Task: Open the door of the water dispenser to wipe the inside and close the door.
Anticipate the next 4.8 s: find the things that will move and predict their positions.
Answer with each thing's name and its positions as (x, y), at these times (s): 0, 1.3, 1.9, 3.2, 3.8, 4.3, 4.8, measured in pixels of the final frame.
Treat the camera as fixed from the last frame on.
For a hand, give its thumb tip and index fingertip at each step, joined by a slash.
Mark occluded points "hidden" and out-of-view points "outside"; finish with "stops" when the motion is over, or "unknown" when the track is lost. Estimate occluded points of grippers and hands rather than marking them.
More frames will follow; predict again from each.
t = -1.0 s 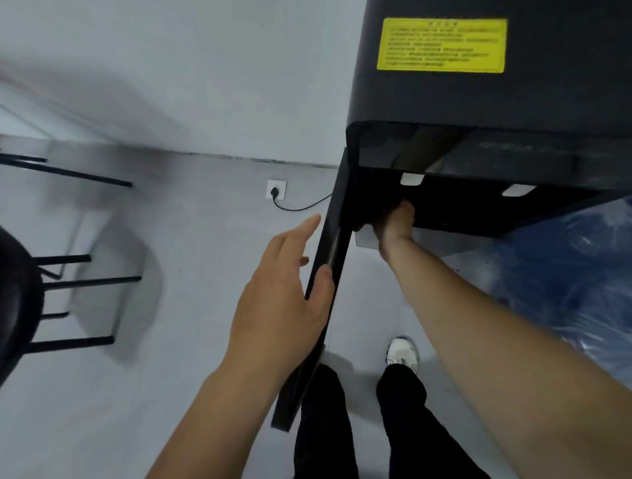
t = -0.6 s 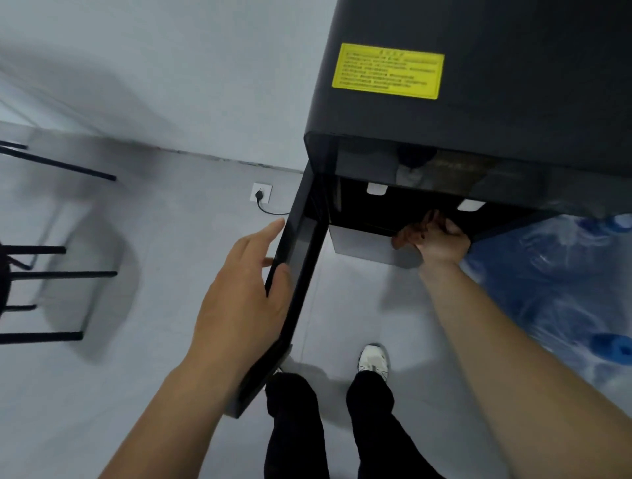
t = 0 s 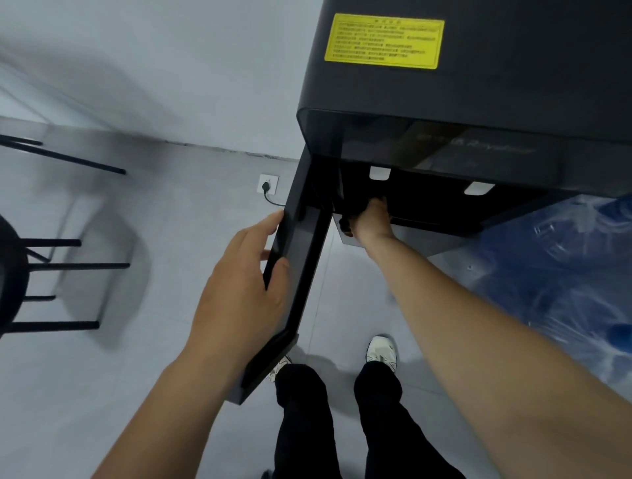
black water dispenser door: (293, 272) (302, 280) (313, 284) (369, 269) (426, 228) (434, 195) (415, 195)
brown rag: (349, 224) (404, 215) (402, 243) (511, 267) (548, 323) (548, 248) (539, 242)
left hand: (280, 257)/(281, 207) (298, 256)/(294, 210) (314, 256)/(305, 217) (385, 239)/(358, 242) (446, 199)/(444, 222) (437, 188)/(440, 193) (461, 197)/(457, 212)
right hand: (349, 220)/(359, 202) (407, 212)/(406, 205) (409, 252)/(411, 226) (519, 285)/(512, 259) (557, 294)/(559, 287) (578, 230)/(577, 215) (572, 226)/(553, 210)

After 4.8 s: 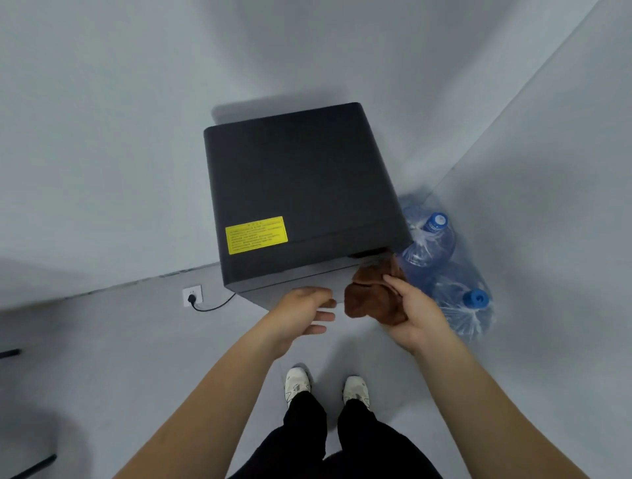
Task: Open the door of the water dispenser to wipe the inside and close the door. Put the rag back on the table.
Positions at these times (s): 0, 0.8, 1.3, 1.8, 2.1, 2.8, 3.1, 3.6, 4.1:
brown rag: (374, 294) (329, 180) (338, 187) (390, 169) (463, 214) outside outside hidden outside
left hand: (328, 290)/(333, 294) (308, 192)/(311, 154) (310, 200)/(303, 183) (381, 191)/(381, 147) (425, 220)/(442, 202) outside outside outside outside
right hand: (383, 281)/(372, 276) (331, 189)/(339, 170) (356, 168)/(374, 181) (405, 141)/(394, 152) (516, 203)/(481, 198) outside unknown

